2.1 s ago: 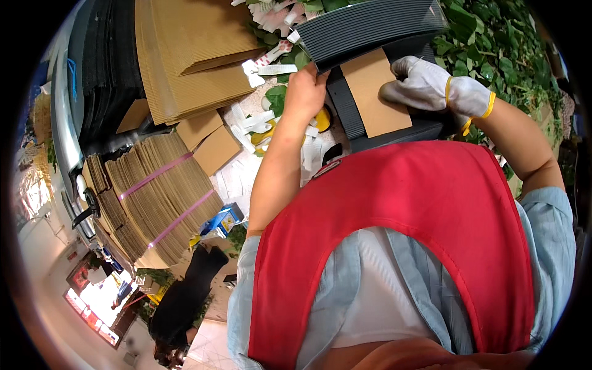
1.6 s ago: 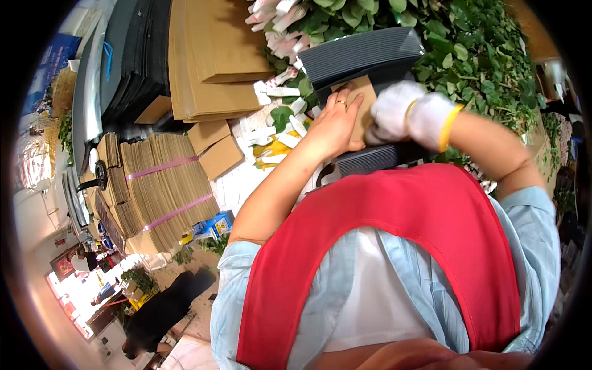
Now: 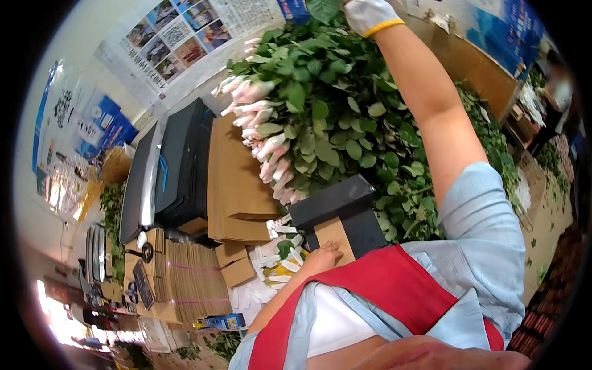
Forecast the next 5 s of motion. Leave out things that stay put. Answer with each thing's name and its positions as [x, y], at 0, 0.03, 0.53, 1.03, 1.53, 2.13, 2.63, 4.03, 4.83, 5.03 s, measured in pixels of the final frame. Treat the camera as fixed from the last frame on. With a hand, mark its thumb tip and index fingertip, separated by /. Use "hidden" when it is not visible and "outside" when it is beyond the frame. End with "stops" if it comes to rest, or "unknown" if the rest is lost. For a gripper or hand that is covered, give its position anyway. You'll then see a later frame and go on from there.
bunch of pink roses: [324, 9] [300, 10] [290, 53] [261, 66] [288, 72] [302, 51] [269, 68] [355, 2] [369, 16] [441, 18]
left hand: [336, 265]/[338, 259] [336, 265]/[338, 259] [337, 268]/[338, 262] [341, 266]/[339, 263] [341, 267]/[341, 261] [336, 267]/[337, 260] [335, 256]/[335, 249] [290, 118]/[284, 103] [237, 69]/[236, 63] [245, 90]/[242, 78]
right hand: outside outside [322, 54]/[311, 47] [293, 45]/[292, 44] [320, 55]/[313, 44] [325, 39]/[318, 37] [297, 69]/[289, 67] [337, 3]/outside [356, 31]/[356, 24] outside

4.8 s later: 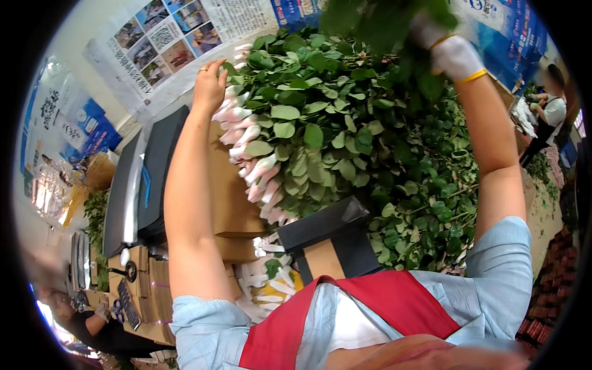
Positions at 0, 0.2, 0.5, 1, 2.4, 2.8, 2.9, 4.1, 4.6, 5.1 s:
bunch of pink roses: [379, 23] [457, 32] [339, 18] [292, 43] [271, 216] [283, 218] [283, 220] [267, 205] [265, 210] [266, 196]
white foam net sleeve: hidden hidden hidden hidden [239, 229] [259, 238] [241, 278] hidden hidden hidden
white foam net sleeve: hidden hidden hidden hidden [270, 233] [287, 238] [296, 243] [225, 264] hidden hidden
white foam net sleeve: hidden hidden hidden hidden [291, 247] [307, 248] [314, 251] [282, 236] [251, 260] hidden
white foam net sleeve: hidden hidden hidden hidden [296, 222] [322, 229] [324, 236] [297, 233] [295, 216] [300, 213]
white foam net sleeve: hidden hidden hidden hidden [241, 268] [237, 282] hidden hidden hidden hidden
left hand: [229, 73]/[229, 66] [236, 95]/[234, 83] [232, 49]/[232, 45] [272, 117]/[267, 98] [228, 285]/[224, 266] [235, 299]/[217, 287] [234, 296]/[224, 292] [227, 279]/[218, 272] [262, 287]/[252, 279] [256, 278]/[257, 276]
right hand: [364, 39]/[364, 30] outside [357, 6]/outside [316, 34]/[317, 27] [282, 196]/[262, 190] [294, 194]/[273, 192] [299, 192]/[273, 193] [292, 177]/[265, 179] [283, 174]/[257, 179] [273, 169]/[259, 164]

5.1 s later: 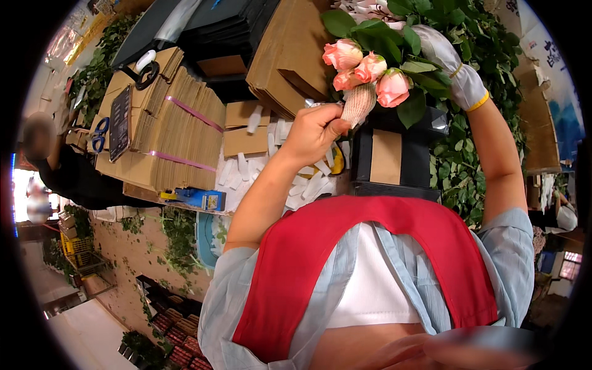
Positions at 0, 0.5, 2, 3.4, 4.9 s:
bunch of pink roses: [381, 60] [431, 38] [407, 141] [402, 150] [399, 168]
white foam net sleeve: [358, 105] [324, 108] stops
left hand: [351, 126]/[344, 126] [369, 165]/[355, 163] [361, 167]/[374, 165] [374, 186]/[384, 167] [380, 158]/[389, 140]
right hand: [408, 43]/[396, 31] [455, 41]/[448, 7] [408, 176]/[410, 173] [388, 161]/[390, 156] [445, 123]/[443, 111]

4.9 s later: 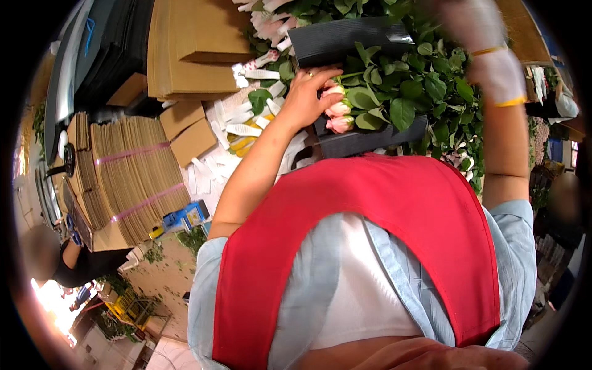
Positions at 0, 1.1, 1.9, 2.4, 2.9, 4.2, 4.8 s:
bunch of pink roses: [363, 100] [356, 99] [347, 104] [366, 100] [356, 96] [342, 90] [344, 100]
left hand: [336, 97]/[337, 72] [337, 103]/[332, 79] [337, 101]/[331, 75] [319, 103]/[315, 84] [310, 97]/[306, 75] [341, 132]/[339, 106] [337, 94]/[330, 75]
right hand: [400, 29]/[391, 15] [364, 74]/[346, 63] [358, 89]/[355, 81] [434, 57]/[436, 51] [417, 69]/[416, 63] [360, 110]/[355, 100] [353, 84]/[353, 77]

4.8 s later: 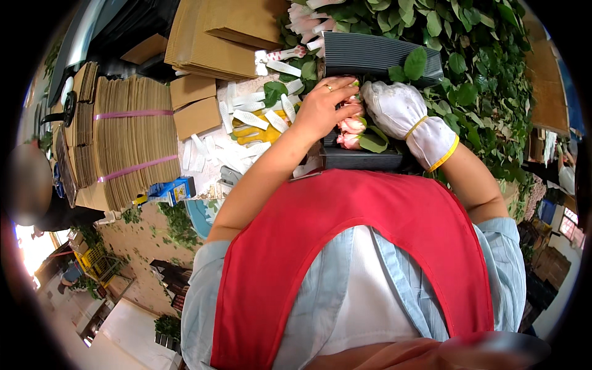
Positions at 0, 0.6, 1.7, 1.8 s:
small brown cardboard piece: [197, 117] [202, 114] [358, 113] [359, 112]
left hand: [357, 108]/[355, 88] [203, 121]/[195, 103] [361, 135]/[368, 104] [360, 136]/[369, 103]
right hand: [375, 103]/[376, 97] [397, 131]/[383, 116] [377, 112]/[387, 116] [381, 117]/[391, 120]

